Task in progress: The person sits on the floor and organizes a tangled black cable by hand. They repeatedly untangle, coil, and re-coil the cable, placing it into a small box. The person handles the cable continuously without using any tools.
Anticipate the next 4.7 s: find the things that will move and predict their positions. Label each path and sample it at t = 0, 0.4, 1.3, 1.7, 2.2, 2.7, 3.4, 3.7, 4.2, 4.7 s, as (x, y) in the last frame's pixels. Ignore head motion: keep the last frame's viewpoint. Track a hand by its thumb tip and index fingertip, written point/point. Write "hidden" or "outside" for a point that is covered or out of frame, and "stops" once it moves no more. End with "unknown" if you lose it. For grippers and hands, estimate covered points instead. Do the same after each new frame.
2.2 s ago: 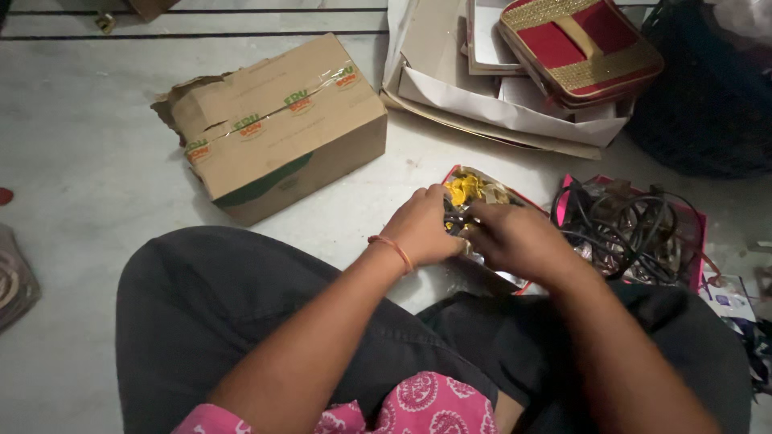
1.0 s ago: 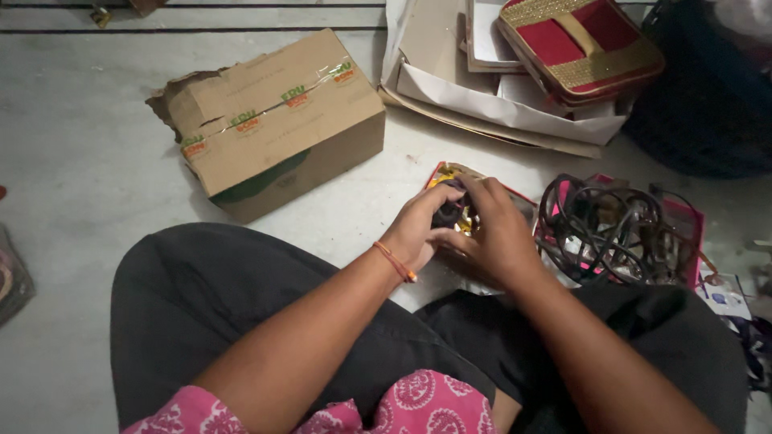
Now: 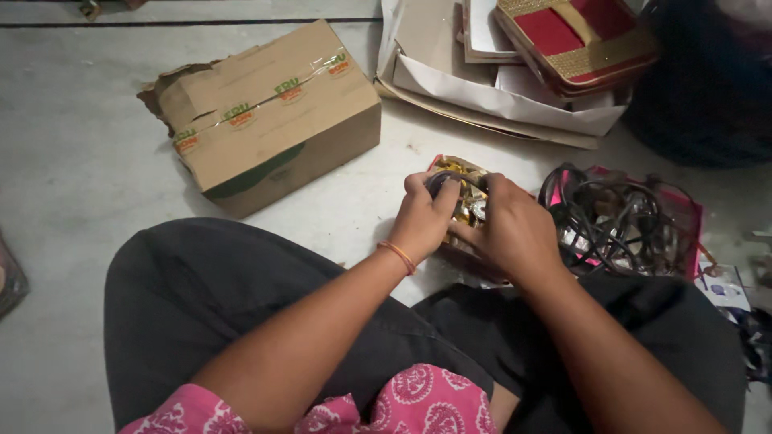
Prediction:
black power cable: (449, 186) (454, 194) (446, 227) (454, 216) (451, 186) (452, 201) (456, 206) (453, 202) (464, 251) (481, 214)
left hand: (454, 182)/(430, 180) (445, 174)/(441, 179) (454, 262)/(447, 229) (457, 249)/(450, 213) (460, 193)/(464, 180) (448, 183)/(459, 181) (454, 182)/(472, 197) (462, 206)/(437, 193) (458, 280)/(470, 224) (486, 246)/(471, 199)
right hand: (449, 225)/(487, 183) (448, 224)/(474, 185) (465, 259)/(453, 218) (470, 245)/(460, 205) (464, 216)/(487, 195) (432, 232)/(482, 180) (441, 233)/(480, 194) (455, 237)/(478, 189) (465, 275)/(466, 245) (532, 227)/(571, 172)

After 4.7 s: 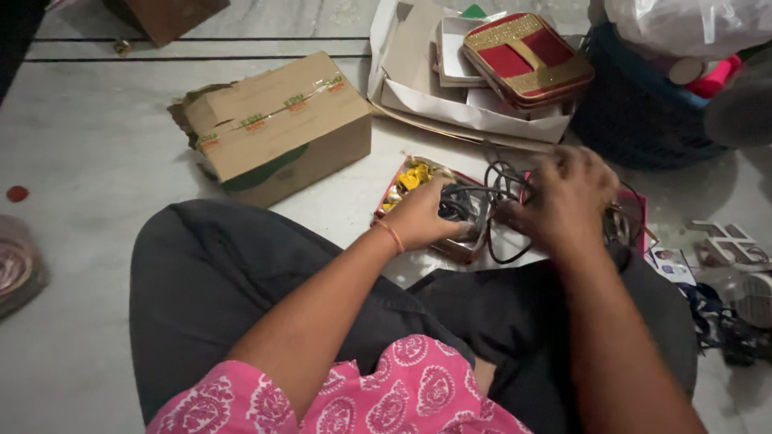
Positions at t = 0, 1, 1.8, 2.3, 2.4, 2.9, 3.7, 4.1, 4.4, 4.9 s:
black power cable: (463, 203) (492, 121) (459, 180) (449, 172) (449, 174) (450, 184) (451, 199) (449, 178) (450, 179) (447, 188)
left hand: (469, 229)/(455, 191) (374, 120)/(374, 120) (474, 204)/(458, 160) (452, 164)/(448, 160) (444, 166)/(449, 167) (434, 171)/(447, 173) (455, 226)/(447, 188) (467, 181)/(447, 169) (454, 163)/(440, 166) (437, 167)/(432, 169)
right hand: (507, 212)/(535, 162) (667, 177)/(674, 138) (483, 191)/(465, 137) (440, 201)/(471, 172) (439, 201)/(470, 162) (447, 201)/(467, 171) (454, 220)/(455, 184) (450, 211)/(471, 168) (450, 207)/(473, 169) (445, 204)/(462, 176)

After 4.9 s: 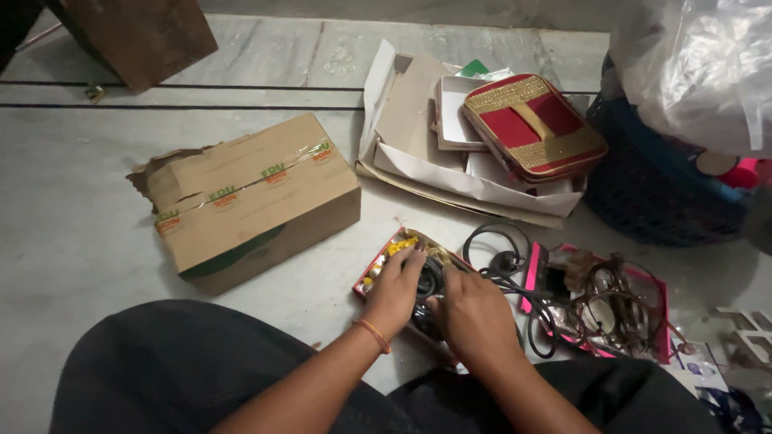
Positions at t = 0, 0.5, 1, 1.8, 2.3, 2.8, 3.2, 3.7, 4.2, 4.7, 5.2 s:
black power cable: (431, 280) (425, 276) (438, 311) (433, 287) (428, 242) (429, 233) (395, 245) (434, 272) (425, 269) (423, 259) (427, 267)
left hand: (420, 254)/(415, 249) (410, 252)/(416, 253) (437, 333)/(441, 260) (447, 308)/(418, 261) (422, 293)/(387, 247) (378, 268)/(346, 236) (354, 256)/(338, 243) (428, 329)/(423, 270) (432, 317)/(416, 241) (430, 274)/(403, 235) (441, 293)/(428, 254)
right hand: (427, 303)/(448, 271) (429, 297)/(446, 280) (453, 308)/(444, 285) (473, 307)/(502, 291) (652, 235)/(676, 212) (692, 263)/(731, 191) (721, 305)/(714, 265) (473, 300)/(497, 246) (438, 286)/(444, 259) (410, 305)/(435, 237) (425, 317)/(430, 252)

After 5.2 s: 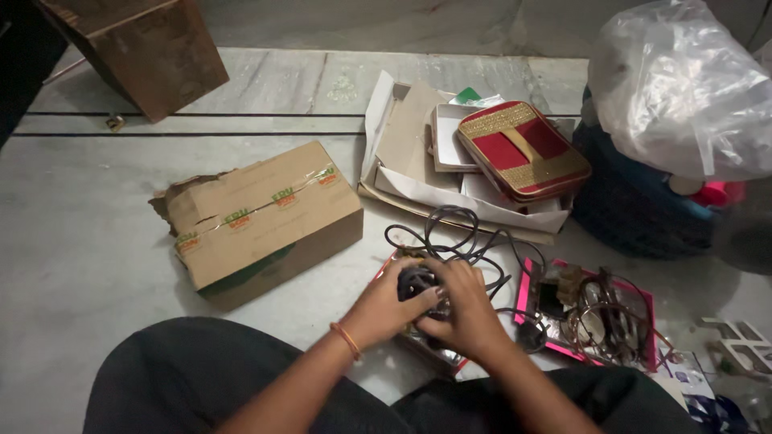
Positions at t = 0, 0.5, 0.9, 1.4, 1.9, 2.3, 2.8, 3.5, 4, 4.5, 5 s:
black power cable: (422, 275) (423, 291) (423, 282) (418, 278) (421, 285) (417, 298) (422, 278) (418, 277) (414, 294) (413, 302) (419, 293)
left hand: (436, 298)/(424, 262) (419, 351)/(414, 311) (432, 311)/(410, 267) (425, 284)/(417, 263) (435, 305)/(429, 268) (433, 329)/(407, 282) (411, 264)/(409, 260) (397, 255)/(411, 261) (421, 312)/(417, 266) (414, 333)/(411, 278) (423, 312)/(421, 275)
right hand: (422, 321)/(425, 260) (424, 340)/(399, 307) (438, 309)/(450, 275) (402, 317)/(435, 257) (421, 317)/(426, 257) (430, 338)/(409, 275) (406, 313)/(451, 247) (422, 300)/(432, 254) (434, 336)/(406, 287) (420, 324)/(411, 281) (444, 311)/(440, 286)

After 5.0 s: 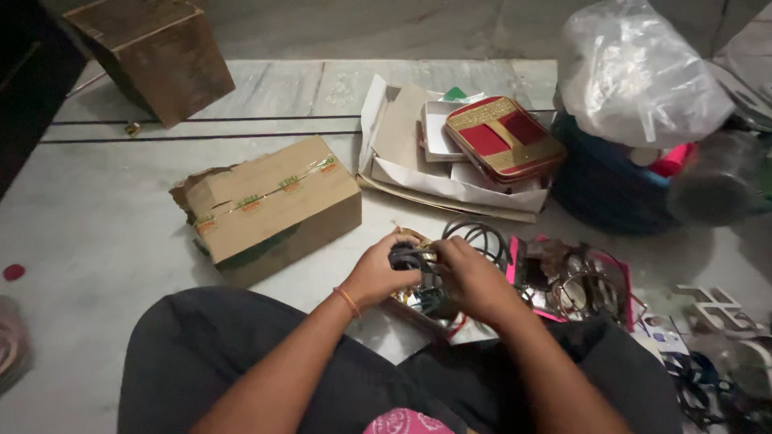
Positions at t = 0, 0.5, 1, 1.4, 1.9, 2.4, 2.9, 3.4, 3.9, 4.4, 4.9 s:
black power cable: (415, 259) (415, 275) (413, 269) (405, 256) (412, 262) (377, 245) (377, 246) (393, 254) (393, 261) (409, 290) (386, 241)
left hand: (420, 276)/(418, 246) (397, 248)/(411, 243) (396, 239)/(397, 236) (393, 239)/(392, 242) (390, 242)/(401, 243) (345, 222)/(360, 230) (333, 221)/(342, 230) (376, 228)/(374, 227) (379, 231)/(395, 242) (422, 267)/(412, 294) (370, 227)/(370, 235)
right hand: (438, 273)/(434, 251) (402, 299)/(426, 239) (412, 287)/(418, 252) (429, 261)/(444, 234) (446, 286)/(429, 254) (511, 248)/(520, 242) (526, 245)/(533, 238) (437, 258)/(439, 251) (419, 286)/(417, 282) (522, 234)/(517, 234) (522, 262)/(521, 256)

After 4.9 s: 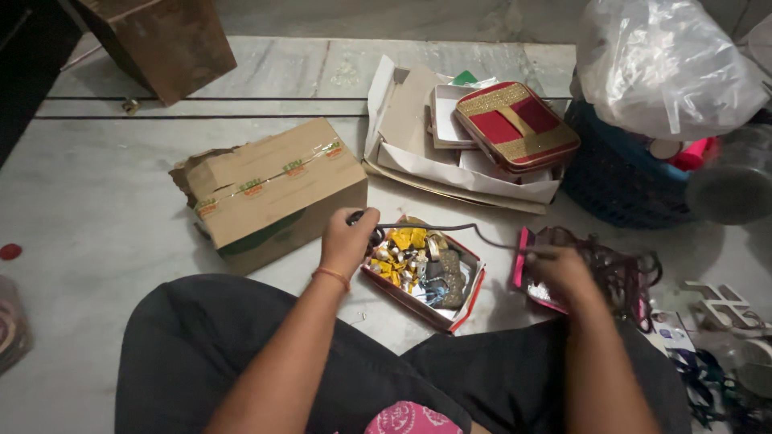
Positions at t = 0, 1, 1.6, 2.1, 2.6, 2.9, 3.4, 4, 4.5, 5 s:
black power cable: (392, 228) (395, 241) (403, 246) (406, 246) (418, 260) (414, 261) (406, 262) (409, 257) (417, 272) (425, 262)
left hand: (376, 213)/(376, 222) (380, 217)/(403, 223) (391, 219)/(423, 231) (380, 212)/(403, 220) (421, 235)/(417, 235) (410, 236)/(414, 241) (398, 227)/(409, 241) (401, 225)/(410, 236) (423, 246)/(434, 240) (421, 234)/(415, 239)
right hand: (530, 254)/(529, 247) (429, 250)/(438, 264) (429, 255)/(419, 228) (426, 250)/(422, 243) (408, 269)/(420, 239) (405, 280)/(411, 245) (411, 272)/(421, 230) (419, 261)/(415, 238) (431, 294)/(413, 263) (419, 276)/(423, 247)

